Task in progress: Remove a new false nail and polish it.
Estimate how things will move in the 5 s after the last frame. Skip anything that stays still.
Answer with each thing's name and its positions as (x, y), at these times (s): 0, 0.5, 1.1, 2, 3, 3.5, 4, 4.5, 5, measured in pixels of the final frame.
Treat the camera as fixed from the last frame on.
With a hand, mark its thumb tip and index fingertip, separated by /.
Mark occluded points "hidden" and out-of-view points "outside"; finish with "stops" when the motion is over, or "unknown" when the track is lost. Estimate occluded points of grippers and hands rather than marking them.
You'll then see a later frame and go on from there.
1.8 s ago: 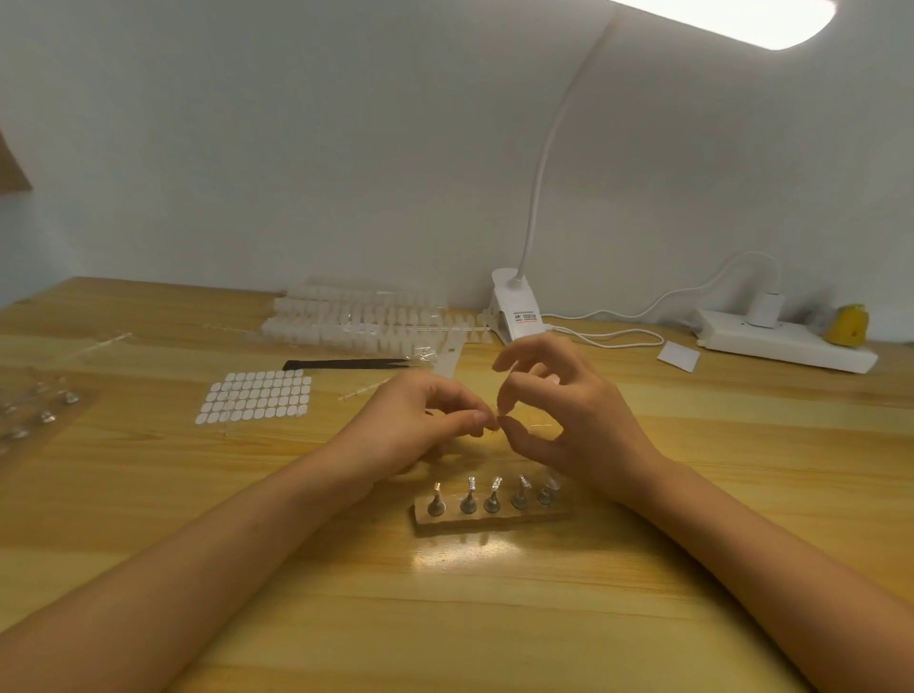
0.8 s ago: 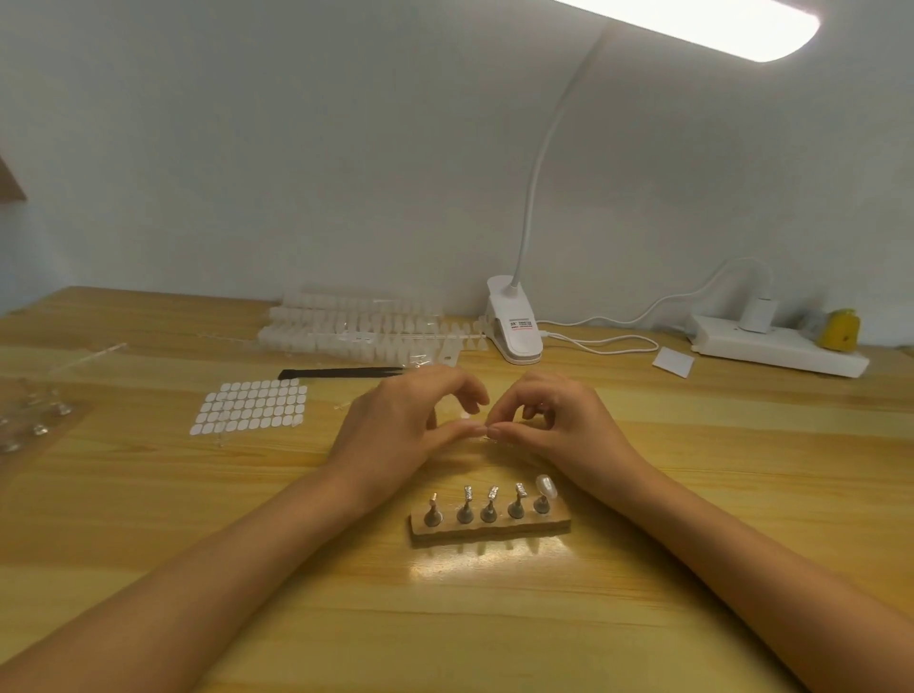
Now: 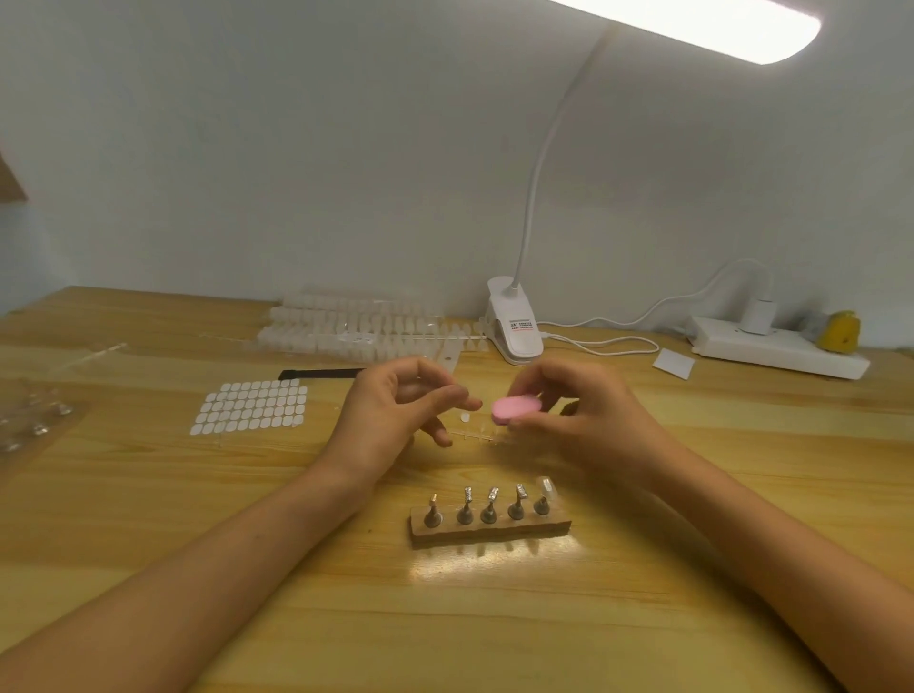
pink nail buffer block: (516, 409) (492, 424) (494, 415) (506, 408) (500, 424) (499, 424) (492, 432) (491, 440) (495, 426)
clear false nail: (473, 397) (479, 412) (479, 410) (483, 410) (483, 409) (483, 410) (483, 413) stops
left hand: (469, 386)/(459, 389) (482, 411)/(477, 410) (485, 412)/(477, 406) (482, 409)/(479, 406) (485, 411)/(482, 409) (483, 408)/(481, 409) (485, 413)/(483, 411) stops
right hand: (504, 425)/(509, 399) (479, 433)/(483, 400) (499, 405)/(488, 395) (503, 400)/(501, 392) (495, 410)/(498, 405) (496, 413)/(499, 404) (490, 419)/(496, 410) stops

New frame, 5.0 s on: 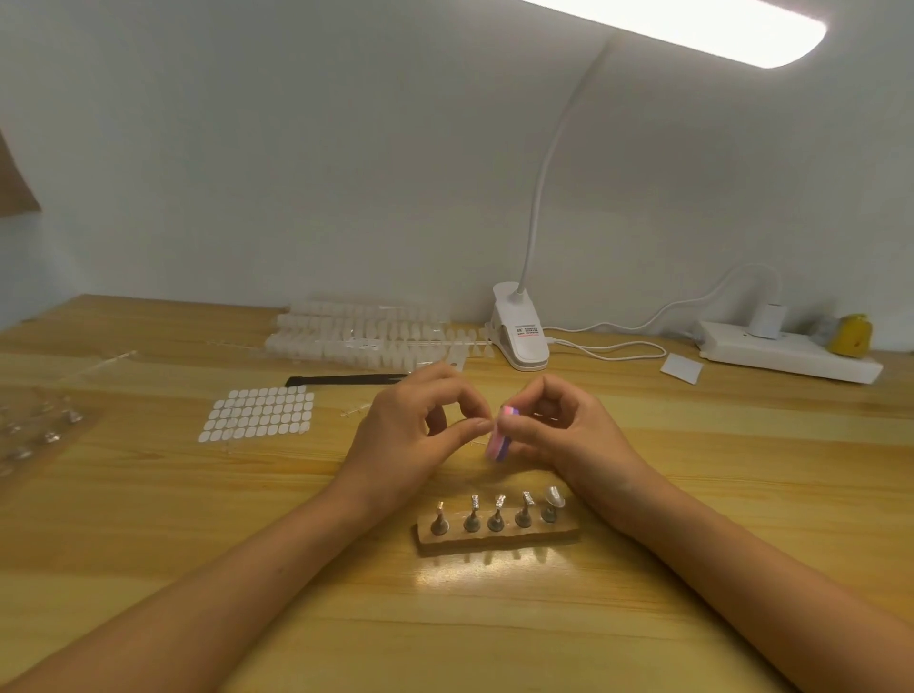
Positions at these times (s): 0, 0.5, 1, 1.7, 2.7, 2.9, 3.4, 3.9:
pink nail buffer block: (501, 433) (501, 438) (502, 436) (497, 450) (500, 445) (507, 418) stops
right hand: (494, 425)/(504, 414) (493, 427)/(502, 416) (497, 425)/(503, 415) (494, 435)/(501, 424) (500, 429)/(505, 419) (512, 411)/(514, 402) (511, 413)/(517, 403) (516, 412)/(522, 400)

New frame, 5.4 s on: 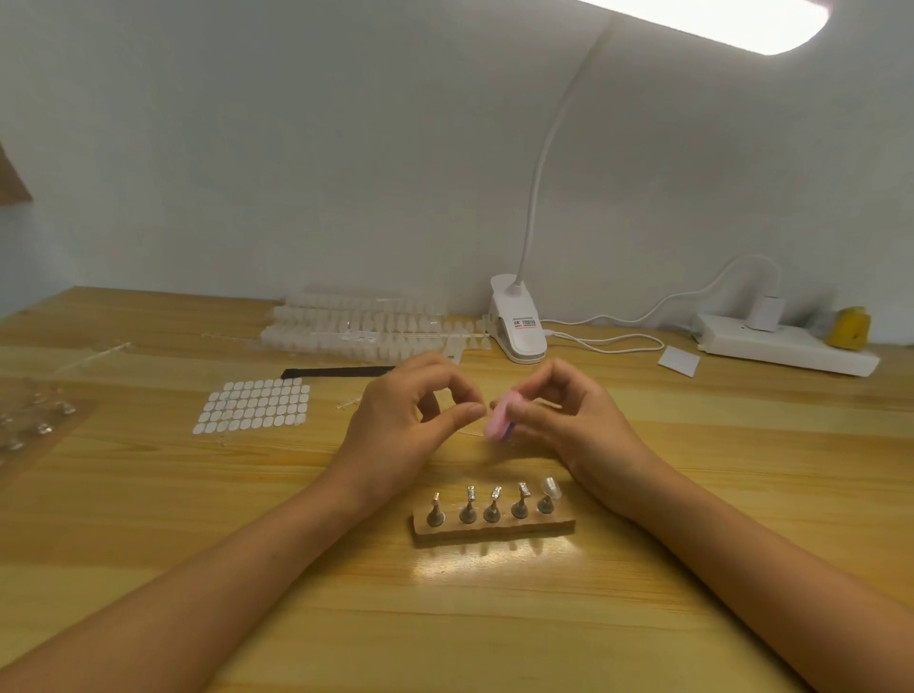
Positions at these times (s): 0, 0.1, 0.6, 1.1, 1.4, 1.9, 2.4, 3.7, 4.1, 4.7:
pink nail buffer block: (503, 417) (492, 432) (492, 436) (498, 428) (504, 418) (542, 383) (555, 404) stops
clear false nail: (487, 409) (486, 412) (486, 416) (487, 418) (492, 422) (483, 411) (479, 411) (523, 491) stops
left hand: (487, 410)/(486, 411) (488, 412)/(486, 411) (489, 415)/(488, 414) (492, 419)/(486, 419) (494, 422)/(492, 420) (487, 408)/(480, 408) (487, 408)/(488, 414) (537, 508)/(523, 494) (536, 507)/(521, 497) (462, 428)/(468, 402)
right hand: (506, 409)/(512, 400) (494, 419)/(501, 407) (491, 423)/(501, 411) (497, 414)/(504, 406) (507, 405)/(510, 396) (542, 376)/(553, 360) (479, 423)/(462, 393) (526, 496)/(513, 480) (520, 505)/(523, 492) (512, 435)/(507, 405)

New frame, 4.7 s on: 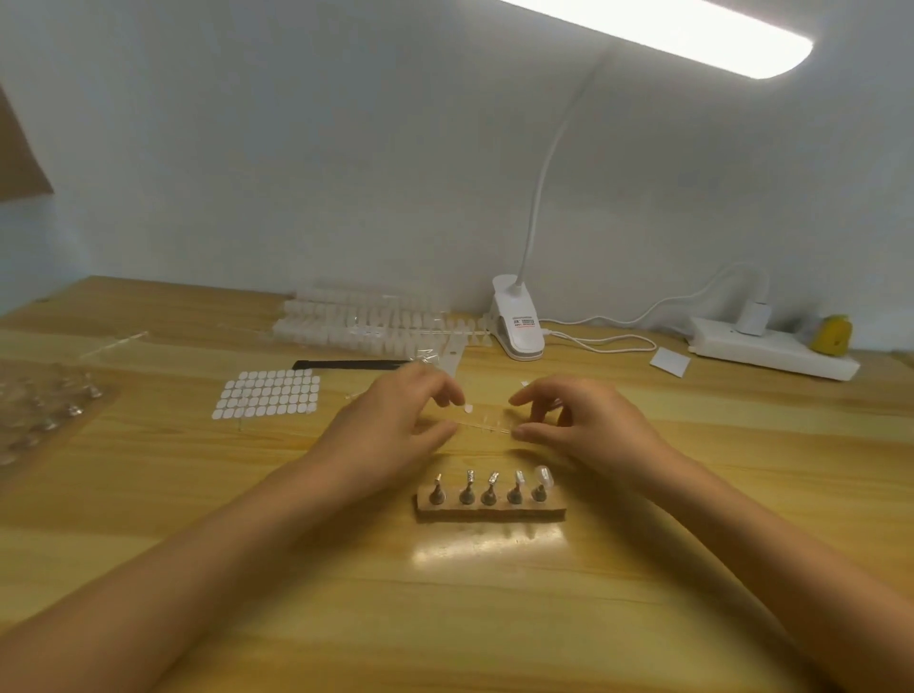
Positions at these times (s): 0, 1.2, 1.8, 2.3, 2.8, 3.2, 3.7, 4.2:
pink nail buffer block: (549, 399) (549, 399) (549, 399) (487, 420) (501, 401) (498, 406) (506, 396) (498, 409)
clear false nail: hidden (483, 411) (466, 391) (480, 398) stops
left hand: (463, 419)/(469, 395) (485, 409)/(476, 406) (464, 386)/(463, 390) (481, 398)/(479, 397) stops
right hand: (509, 427)/(505, 399) (495, 417)/(495, 408) (537, 389)/(536, 369) (476, 437)/(477, 408) (497, 399)/(500, 388) (493, 403)/(502, 393) (503, 395)/(510, 387) (496, 405)/(503, 395)

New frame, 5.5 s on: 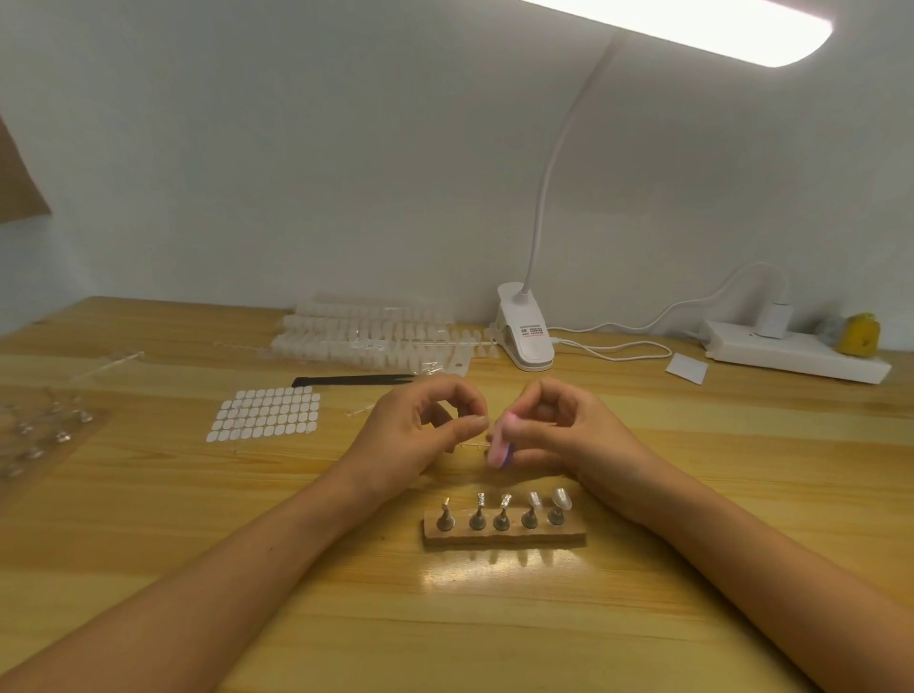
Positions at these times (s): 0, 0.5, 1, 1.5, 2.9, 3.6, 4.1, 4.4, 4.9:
pink nail buffer block: (501, 440) (500, 452) (509, 425) (500, 445) (502, 427) (513, 411) (500, 433) (537, 396) (563, 423)
left hand: (489, 420)/(489, 421) (488, 419)/(489, 419) (495, 427)/(496, 427) (493, 423)/(493, 423) (492, 421)/(492, 420) (490, 423)/(491, 421) (490, 422)/(491, 422) (495, 427)/(496, 427) (501, 433)/(502, 438)
right hand: (500, 426)/(504, 417) (499, 430)/(503, 421) (512, 410)/(515, 403) (498, 428)/(505, 418) (508, 418)/(515, 407) (516, 409)/(520, 400) (505, 420)/(507, 407) (548, 385)/(546, 373) (524, 422)/(513, 395)

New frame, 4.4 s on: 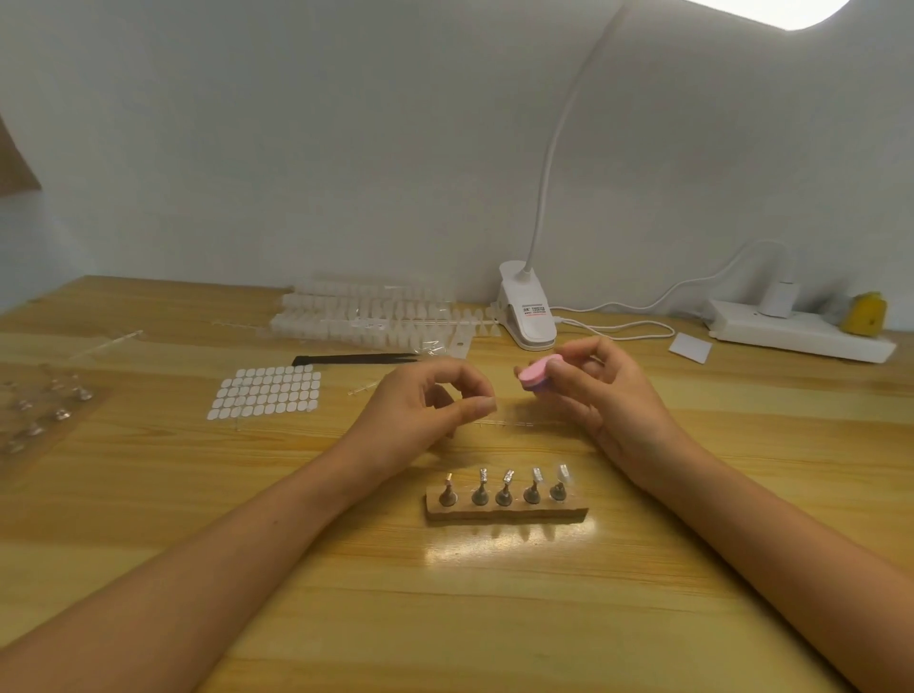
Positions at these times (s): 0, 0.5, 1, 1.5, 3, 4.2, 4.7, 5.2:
pink nail buffer block: (540, 373) (567, 398) (567, 398) (567, 398) (567, 398) hidden hidden (571, 396)
clear false nail: (496, 404) (497, 413) (509, 382) (512, 478) stops
clear false nail: hidden hidden hidden hidden hidden hidden (492, 409) (481, 384)
left hand: (497, 404)/(498, 404) (504, 410)/(504, 415) (513, 372)/(515, 395) (517, 494)/(514, 482) (485, 467)/(507, 459) (483, 413)/(484, 406) (501, 412)/(500, 395) (486, 381)/(482, 387)
right hand: (551, 362)/(549, 351) (526, 399)/(515, 372) (505, 399)/(494, 363) (520, 482)/(520, 464) (567, 418)/(558, 415) (528, 385)/(537, 383) (495, 411)/(489, 396) (558, 401)/(560, 384)

